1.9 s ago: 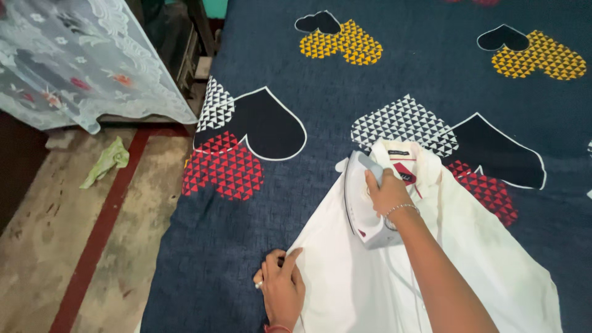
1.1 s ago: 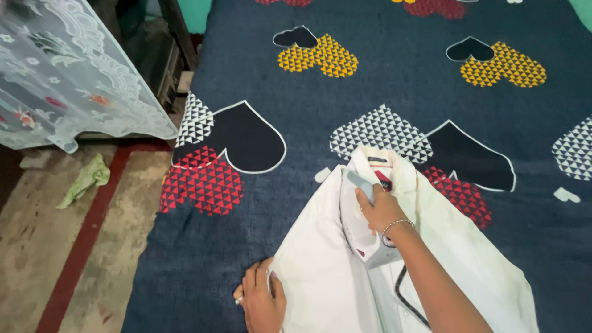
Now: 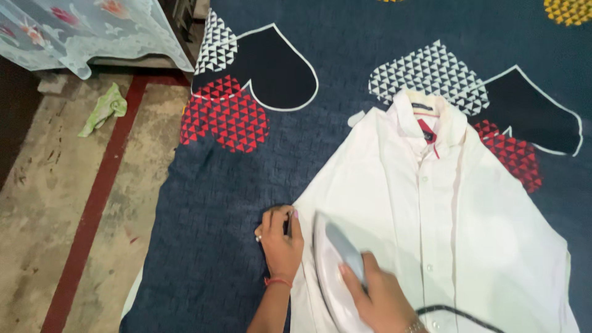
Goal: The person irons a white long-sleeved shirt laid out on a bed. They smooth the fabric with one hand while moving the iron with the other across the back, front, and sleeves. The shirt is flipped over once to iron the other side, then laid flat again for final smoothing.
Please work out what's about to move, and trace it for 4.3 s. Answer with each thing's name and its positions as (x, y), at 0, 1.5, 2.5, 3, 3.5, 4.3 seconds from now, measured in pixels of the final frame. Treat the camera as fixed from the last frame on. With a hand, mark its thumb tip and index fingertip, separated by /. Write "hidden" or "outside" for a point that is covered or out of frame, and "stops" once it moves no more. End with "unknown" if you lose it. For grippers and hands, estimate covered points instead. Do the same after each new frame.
white and grey electric iron: (344, 276) (390, 310) outside outside outside outside
left hand: (294, 214)/(293, 211) (300, 208)/(294, 213) outside outside outside outside
right hand: (342, 260)/(360, 251) (396, 298)/(411, 310) outside outside outside outside

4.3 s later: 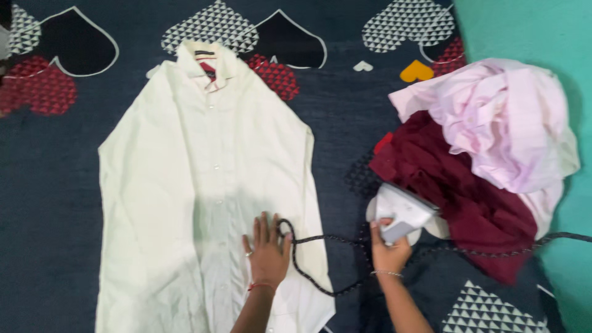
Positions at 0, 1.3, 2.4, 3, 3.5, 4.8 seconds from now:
white and grey electric iron: (401, 213) hidden hidden hidden outside outside
white long-sleeved shirt: (211, 203) (216, 155) (189, 153) outside hidden hidden
left hand: (290, 236)/(275, 215) (168, 103)/(154, 88) (118, 115)/(95, 57) unknown
right hand: (375, 224)/(383, 223) (237, 96)/(251, 80) (217, 103)/(224, 57) unknown

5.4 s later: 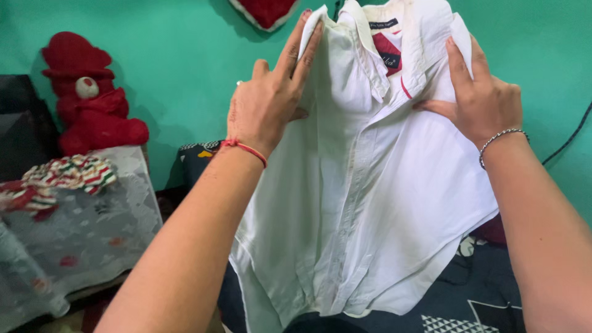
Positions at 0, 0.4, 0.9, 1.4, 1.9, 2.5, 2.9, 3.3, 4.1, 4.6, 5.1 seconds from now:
white long-sleeved shirt: (361, 176) (338, 157) (324, 153) (302, 148) (284, 178) (285, 197) (293, 205) (280, 207) (268, 197) (266, 209) (267, 212)
left hand: (292, 115)/(320, 22) (276, 70)/(317, 22) (282, 70)/(302, 29) (271, 110)/(284, 83) (262, 174)/(254, 145) (259, 203)/(247, 180) (257, 204)/(247, 183) (241, 200)/(232, 180) (254, 198)/(251, 187) (294, 181)/(292, 179) (283, 182)/(280, 177)
right hand: (421, 109)/(454, 44) (406, 99)/(440, 51) (388, 92)/(405, 40) (351, 117)/(359, 88) (310, 164)/(315, 144) (303, 184)/(298, 168) (307, 185)/(316, 174) (310, 195)/(319, 196) (288, 212)/(298, 204) (285, 217)/(298, 210) (283, 216)/(296, 209)

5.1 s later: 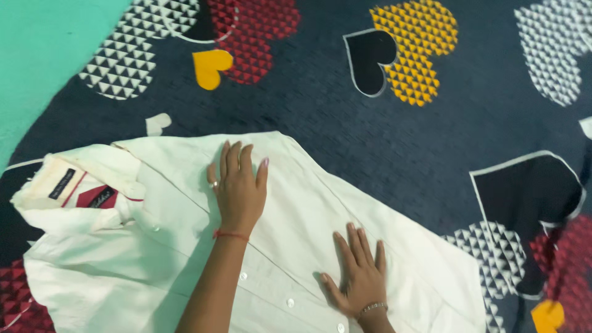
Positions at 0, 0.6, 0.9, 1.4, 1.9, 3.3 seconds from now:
left hand: (270, 163)/(253, 144) (268, 298)/(239, 268) (265, 326)/(237, 280) (154, 322)/(101, 270) unknown
right hand: (321, 272)/(337, 232) (330, 265)/(343, 227) (316, 291)/(343, 234) (311, 309)/(335, 249) outside unknown

